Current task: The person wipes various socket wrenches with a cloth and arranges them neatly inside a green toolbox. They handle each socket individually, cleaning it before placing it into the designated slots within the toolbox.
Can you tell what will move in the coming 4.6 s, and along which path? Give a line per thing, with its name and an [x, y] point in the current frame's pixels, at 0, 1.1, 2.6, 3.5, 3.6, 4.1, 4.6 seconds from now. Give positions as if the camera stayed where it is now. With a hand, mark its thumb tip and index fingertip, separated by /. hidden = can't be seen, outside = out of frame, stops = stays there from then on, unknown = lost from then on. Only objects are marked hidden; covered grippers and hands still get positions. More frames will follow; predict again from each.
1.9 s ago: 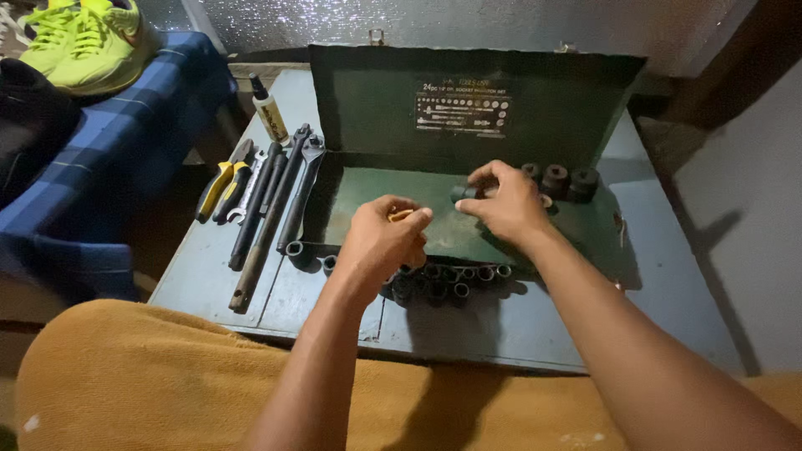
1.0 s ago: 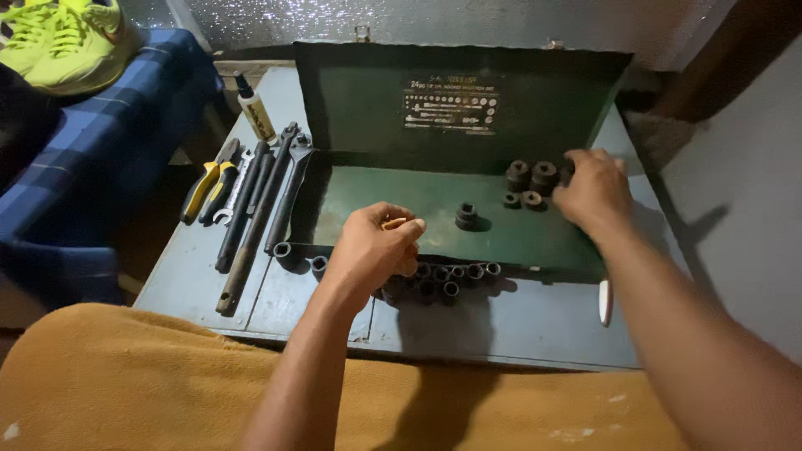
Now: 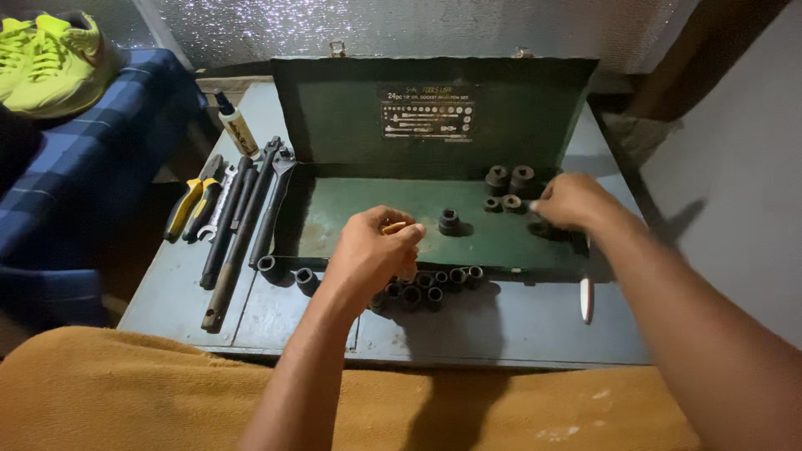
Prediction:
orange cloth: [399, 231] [402, 231] [488, 233] [472, 239] [470, 239] [470, 239] [464, 239]
largest black socket: [543, 218] [556, 178] hidden hidden hidden hidden hidden
large black socket: [521, 180] [521, 180] [498, 188] [534, 163] [531, 165] [524, 174] hidden
left hand: [423, 223]/[417, 226] [420, 233]/[413, 233] [481, 179]/[491, 211] [483, 209]/[478, 215] [488, 200]/[484, 208] [485, 209]/[479, 214] [479, 207]/[474, 214]
right hand: [530, 209]/[547, 202] [549, 192]/[559, 179] [504, 210]/[490, 171] [527, 181]/[525, 149] [526, 186]/[524, 152] [520, 192]/[517, 160] [502, 182]/[502, 168]

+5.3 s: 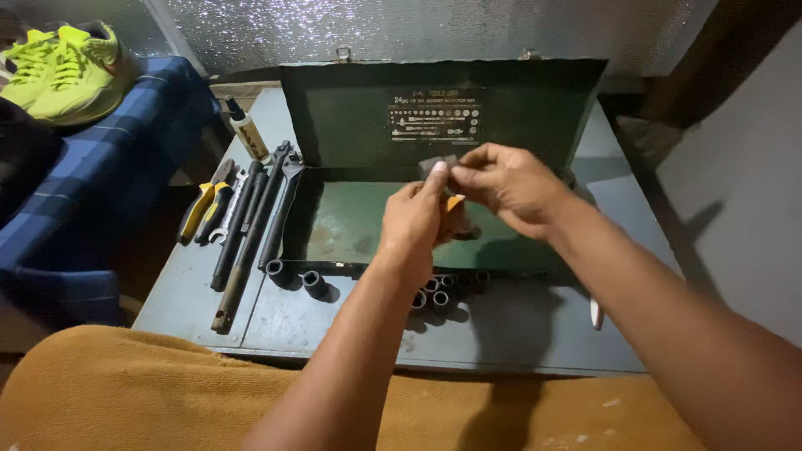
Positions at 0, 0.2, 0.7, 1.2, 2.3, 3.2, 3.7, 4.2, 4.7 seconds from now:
orange cloth: [454, 215] [438, 215] [413, 201] [415, 215] hidden [437, 218] [429, 226] [401, 240] [352, 259]
medium black socket: hidden hidden [453, 227] [453, 227] [458, 217] [481, 179] [480, 186] stops
large black socket: [437, 169] [434, 179] [497, 166] [506, 176] [503, 183] stops
left hand: [441, 164]/[453, 187] [452, 185]/[440, 194] [440, 190]/[435, 195] [434, 206]/[428, 210] [450, 224]/[433, 216] [455, 216]/[446, 216] [447, 207]/[440, 209] [417, 225]/[408, 224] [357, 239]/[364, 235]
right hand: [458, 166]/[457, 160] [455, 202]/[431, 160] [482, 190]/[481, 158] [500, 196]/[500, 170] [462, 235]/[444, 200] [470, 200]/[479, 168] [537, 186]/[551, 150] [556, 200]/[562, 166] [485, 250]/[480, 215]

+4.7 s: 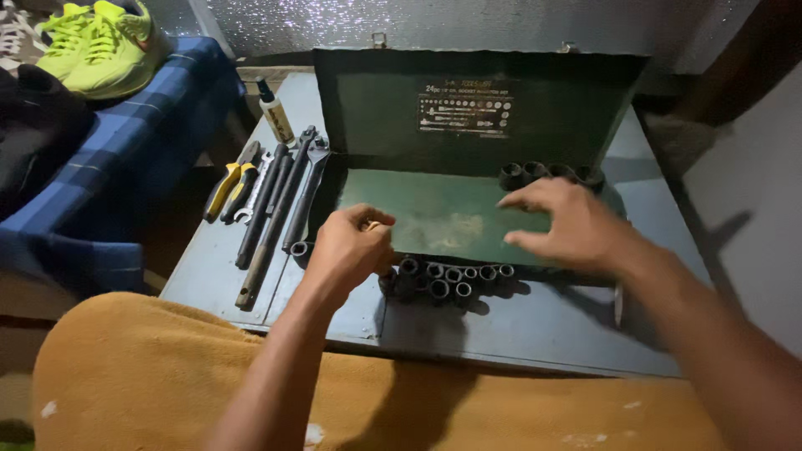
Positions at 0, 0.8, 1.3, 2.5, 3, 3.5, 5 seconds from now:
orange cloth: [380, 244] hidden hidden [415, 223] [419, 226] [420, 228] [378, 221]
black socket: hidden [377, 275] [377, 274] [409, 197] [413, 201] [415, 204] [457, 192]
left hand: [387, 225]/[393, 222] [382, 284]/[385, 261] [382, 288]/[388, 269] [414, 194]/[415, 195] [421, 197]/[421, 201] [421, 203]/[421, 202] [387, 208]/[381, 209]
right hand: [514, 242]/[510, 207] [399, 271]/[394, 261] [399, 277]/[402, 259] [472, 219]/[472, 187] [481, 204]/[487, 182] [487, 189]/[488, 167] [453, 208]/[454, 182]

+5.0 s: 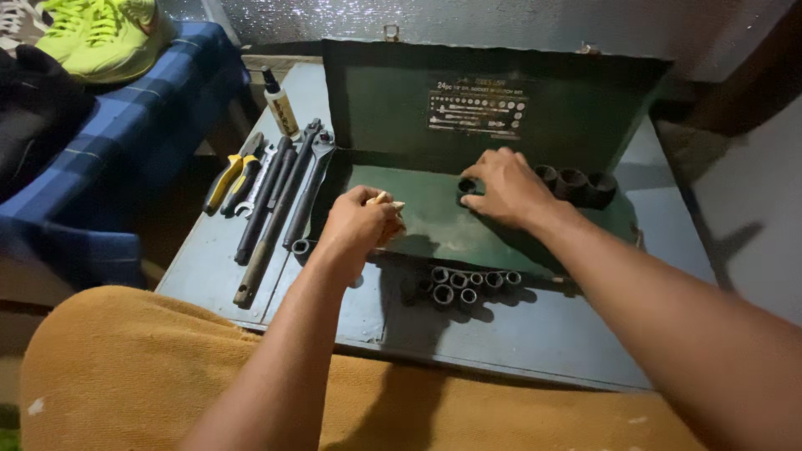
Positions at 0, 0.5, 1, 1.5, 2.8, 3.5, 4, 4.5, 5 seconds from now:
orange cloth: [388, 217] [377, 207] [309, 192] [282, 238] hidden [420, 197] [425, 186] [445, 169] [448, 158]
black socket: [470, 189] [473, 179] [480, 177] hidden [483, 170] stops
black socket: [302, 249] [302, 249] [302, 249] [302, 249] hidden [451, 201] [443, 219] [455, 203] [465, 189]
black socket: [337, 264] [337, 264] [337, 264] [337, 264] [330, 243] hidden hidden hidden hidden
left hand: [399, 203]/[392, 204] [386, 196]/[385, 205] [330, 193]/[320, 187] [299, 242]/[295, 226] [347, 251]/[345, 238] [410, 164]/[401, 170] [410, 157]/[424, 186] [443, 152]/[460, 175] [450, 134]/[456, 157]
right hand: [465, 205]/[466, 179] [467, 186]/[474, 177] [481, 186]/[482, 175] [443, 199]/[450, 171] [422, 229]/[428, 205] [454, 170]/[445, 195] [440, 180]/[427, 199] [469, 143]/[467, 150] [475, 143]/[455, 160]

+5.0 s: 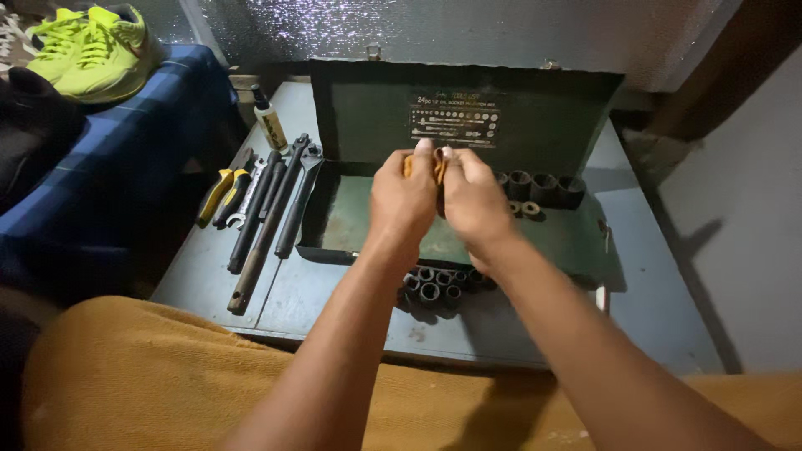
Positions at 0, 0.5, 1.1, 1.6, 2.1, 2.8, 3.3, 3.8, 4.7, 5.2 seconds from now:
orange cloth: [426, 168] [383, 191] [374, 211] [377, 217] [396, 210] [415, 204] [435, 210] [412, 204] [308, 217] [302, 227]
black socket: [444, 196] [453, 184] [441, 204] [444, 190] [442, 184] [443, 180] stops
black socket: hidden [372, 157] [366, 173] [372, 175] [387, 176] [427, 176] [443, 215] [428, 211] [449, 195] [420, 185]
left hand: [426, 145]/[434, 167] [362, 157]/[393, 166] [368, 187]/[382, 189] [379, 188]/[389, 192] [396, 184]/[399, 187] [422, 174]/[421, 204] [414, 195]/[444, 221] [407, 203]/[439, 222] [316, 218]/[314, 227] [306, 226]/[312, 229]
right hand: [450, 153]/[433, 170] [442, 196]/[460, 174] [441, 219]/[431, 195] [444, 199]/[444, 185] [437, 193]/[441, 180] [434, 162]/[428, 158] [447, 207]/[442, 201] [431, 214]/[431, 209] [455, 194]/[455, 184] [421, 186]/[422, 183]

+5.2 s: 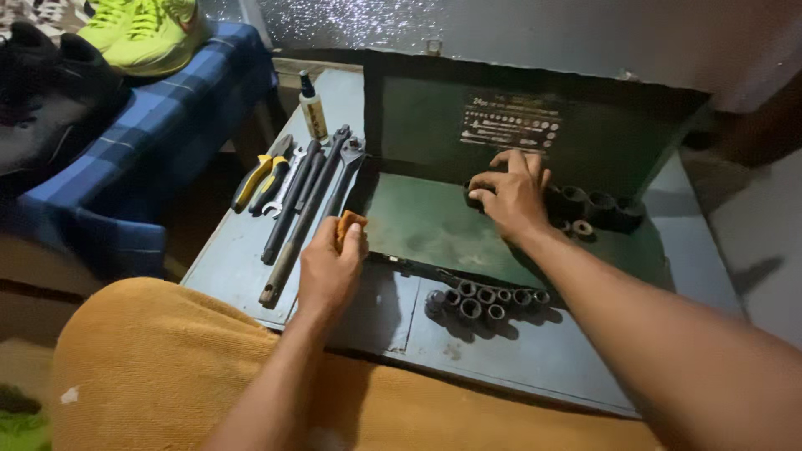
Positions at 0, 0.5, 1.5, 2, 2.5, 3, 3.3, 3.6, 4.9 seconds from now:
orange cloth: [351, 227] [346, 231] hidden hidden hidden hidden hidden [451, 260] hidden
universal joint socket: hidden hidden [437, 307] [415, 289] [421, 282] [421, 282] [421, 282] hidden hidden
black socket: [474, 310] [474, 310] [474, 310] [474, 310] [474, 310] [482, 309] [481, 314] [468, 262] [487, 186]
left hand: [356, 226]/[360, 230] [356, 228]/[352, 207] [434, 287]/[419, 291] [393, 270]/[376, 289] [469, 317]/[469, 291] [473, 325]/[470, 319] [474, 323]/[474, 313] [460, 272]/[452, 272] [443, 203]/[443, 197]
right hand: [473, 196]/[474, 192] [478, 193]/[480, 184] [563, 276]/[566, 253] [534, 307]/[525, 269] [531, 321]/[525, 270] [527, 312]/[532, 269] [529, 311]/[534, 272] [527, 252]/[536, 239] [480, 192]/[481, 178]

